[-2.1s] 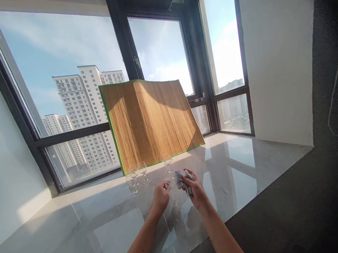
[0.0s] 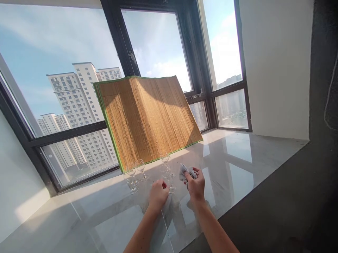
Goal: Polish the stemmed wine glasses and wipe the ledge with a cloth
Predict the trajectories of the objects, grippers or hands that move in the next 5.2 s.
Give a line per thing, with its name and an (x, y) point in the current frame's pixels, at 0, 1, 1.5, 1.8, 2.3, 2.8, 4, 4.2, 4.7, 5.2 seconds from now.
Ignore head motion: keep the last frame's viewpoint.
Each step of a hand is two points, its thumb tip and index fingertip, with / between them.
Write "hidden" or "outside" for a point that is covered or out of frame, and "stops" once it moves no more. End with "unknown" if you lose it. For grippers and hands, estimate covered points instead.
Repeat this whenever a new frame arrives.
grey cloth: (186, 174) (187, 174) (187, 175) (182, 175) (175, 181) (179, 176) (180, 181) (176, 181) (174, 185) (177, 181)
clear stemmed wine glass: (166, 177) (172, 172) (171, 170) stops
clear stemmed wine glass: (129, 182) (129, 182) (128, 180) (139, 177) (165, 176) (164, 179) (170, 181) (165, 171) (150, 172) (152, 173)
left hand: (167, 186)/(167, 189) (170, 184)/(174, 182) (135, 181)/(127, 180) (148, 177)/(147, 173) (160, 179)/(161, 170) (157, 179)/(163, 174) (177, 183)/(177, 184) (172, 178)/(174, 179) (158, 172)/(160, 176) (157, 180)/(157, 182)
right hand: (185, 169)/(190, 168) (185, 169)/(191, 169) (185, 171)/(190, 169) (181, 173)/(185, 170) (174, 180)/(175, 174) (181, 176)/(180, 170) (179, 180)/(181, 172) (177, 184)/(177, 175) (172, 183)/(175, 174) (175, 177)/(180, 171)

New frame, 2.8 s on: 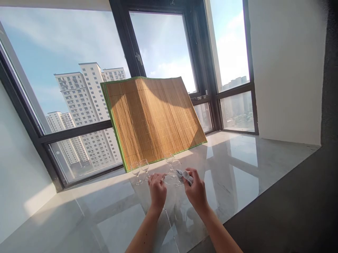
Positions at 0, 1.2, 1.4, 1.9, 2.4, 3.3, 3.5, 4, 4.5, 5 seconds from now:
grey cloth: (184, 177) (185, 182) (180, 182) (178, 185) (182, 182) (182, 183) (183, 182) (183, 183) (180, 182) (179, 182)
clear stemmed wine glass: (169, 179) (175, 181) (171, 171) (155, 172) (157, 173) (159, 167) stops
clear stemmed wine glass: (136, 173) (136, 173) (136, 173) (136, 173) (136, 173) (136, 173) (136, 173) (137, 174) (168, 170) (169, 170)
left hand: (161, 179)/(167, 174) (182, 184)/(182, 185) (177, 179)/(179, 180) (162, 172)/(165, 176) (161, 180)/(161, 183) (158, 183)/(159, 179) (143, 182)/(144, 179) (143, 178)/(141, 177) (164, 176)/(167, 175) (160, 178)/(162, 176)
right hand: (186, 177)/(185, 171) (183, 181)/(185, 173) (181, 184)/(182, 176) (177, 183)/(179, 175) (180, 178)/(184, 172) (180, 178)/(185, 173) (180, 179)/(185, 174) (180, 179)/(184, 174) stops

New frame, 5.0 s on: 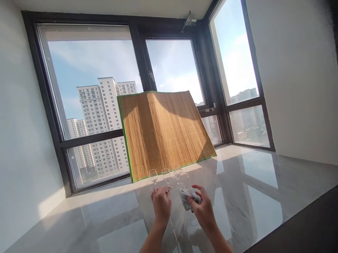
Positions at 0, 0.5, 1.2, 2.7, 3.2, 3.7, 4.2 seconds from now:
grey cloth: (189, 197) (188, 197) (194, 191) (198, 194) (186, 202) (198, 191) (188, 202)
clear stemmed wine glass: (180, 183) (181, 185) (179, 189) (181, 193) (180, 198) (183, 195) (181, 200)
left hand: (168, 191)/(171, 189) (169, 195)/(175, 192) (166, 194)/(174, 192) (170, 194)/(176, 195) (168, 194)/(173, 194) (172, 195)/(177, 199) (169, 199)/(174, 198)
right hand: (187, 194)/(192, 188) (188, 195)/(190, 187) (194, 192)/(197, 185) (199, 192)/(200, 185) (185, 204)/(184, 191) (199, 190)/(200, 182) (187, 202)/(185, 189)

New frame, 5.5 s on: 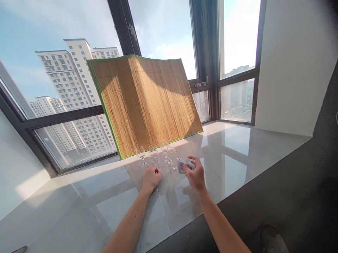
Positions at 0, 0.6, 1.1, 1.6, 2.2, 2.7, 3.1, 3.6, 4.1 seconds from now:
grey cloth: (184, 165) (184, 165) (185, 166) (186, 167) (185, 166) (183, 166) (176, 172) (185, 164) (198, 163)
clear stemmed wine glass: (142, 155) (142, 155) (142, 155) (142, 155) (138, 161) (150, 167) (163, 169) (164, 163) (169, 184)
left hand: (159, 170)/(159, 174) (157, 176)/(161, 169) (145, 170)/(146, 165) (150, 170)/(149, 167) (142, 167)/(137, 167) (144, 164)/(142, 164) (159, 168)/(154, 167) (163, 171)/(157, 166) (171, 172)/(168, 169)
right hand: (183, 163)/(187, 158) (183, 163)/(188, 159) (183, 163)/(188, 159) (184, 164)/(188, 160) (183, 163)/(187, 160) (181, 165)/(184, 160) (176, 172)/(174, 165) (185, 162)/(187, 159) (196, 159)/(202, 159)

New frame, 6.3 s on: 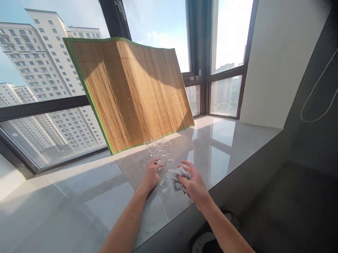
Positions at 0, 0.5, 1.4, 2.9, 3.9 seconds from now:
grey cloth: (181, 180) (170, 185) (179, 175) (181, 172) (183, 169)
clear stemmed wine glass: (168, 179) (164, 180) (173, 167) (176, 171) (176, 168)
left hand: (156, 172)/(165, 166) (160, 173)/(166, 170) (167, 168)/(167, 167) (171, 168)/(162, 177) (169, 166)/(167, 173)
right hand: (178, 174)/(179, 163) (168, 182)/(167, 174) (178, 171)/(181, 171) (182, 172)/(177, 166) (186, 170)/(183, 163)

